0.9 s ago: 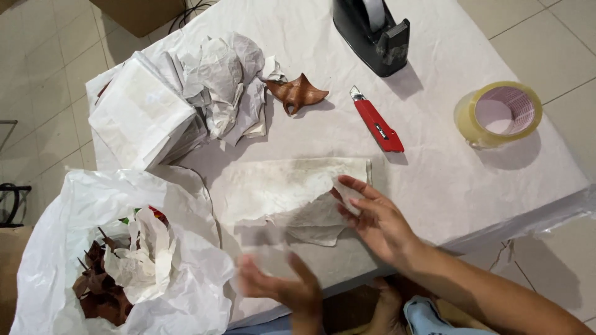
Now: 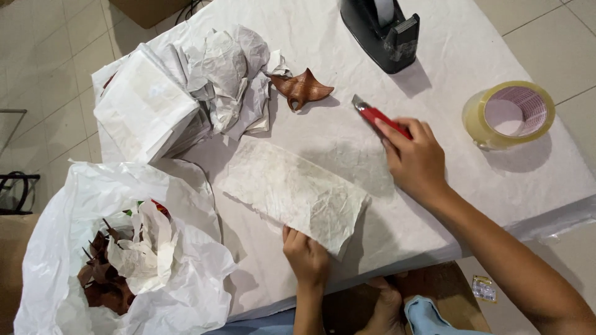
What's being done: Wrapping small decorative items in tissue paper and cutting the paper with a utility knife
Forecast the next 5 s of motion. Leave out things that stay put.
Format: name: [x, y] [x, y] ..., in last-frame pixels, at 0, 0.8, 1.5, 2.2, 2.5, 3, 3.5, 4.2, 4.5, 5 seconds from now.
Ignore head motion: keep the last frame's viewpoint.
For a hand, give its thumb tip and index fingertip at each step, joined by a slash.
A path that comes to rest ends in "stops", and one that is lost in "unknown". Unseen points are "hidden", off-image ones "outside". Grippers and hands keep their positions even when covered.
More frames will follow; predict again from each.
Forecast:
folded white tissue paper: [296, 194] [292, 189] [289, 182] [286, 182] stops
red utility knife: [384, 122] [390, 217] [388, 198] [387, 195] [383, 191] [386, 190] [384, 194] [386, 190] [382, 187] [377, 181]
left hand: [310, 240]/[313, 248] [302, 214]/[304, 244] [339, 176]/[307, 158] [355, 182]/[308, 160] [355, 183]/[309, 159] [360, 187]/[308, 160] [363, 191]/[308, 158] [366, 196]/[310, 158] [368, 201]/[311, 158] [366, 202]/[311, 158]
right hand: [390, 144]/[378, 119] [394, 226]/[382, 213] [385, 208]/[383, 191] [387, 204]/[383, 189] [385, 200]/[379, 187] [387, 198]/[380, 184] [386, 202]/[379, 189] [385, 199]/[377, 186] [383, 195]/[375, 182] [378, 192]/[372, 179]

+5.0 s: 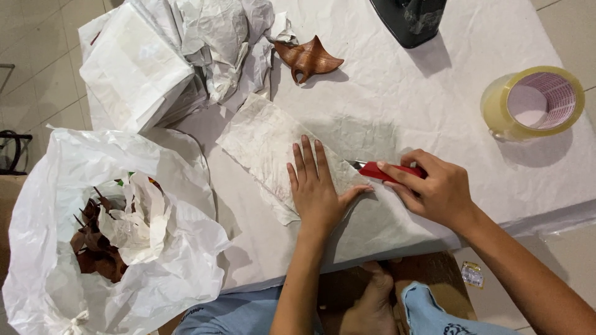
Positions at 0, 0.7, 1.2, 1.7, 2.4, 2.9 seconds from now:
red utility knife: [386, 171] [374, 171] [371, 166] [365, 163] [361, 160] [359, 161]
right hand: [386, 183]/[380, 169] [373, 180]/[366, 166] [372, 177]/[367, 163] [366, 171]/[359, 157] [362, 172]/[355, 156] [357, 166]/[351, 152]

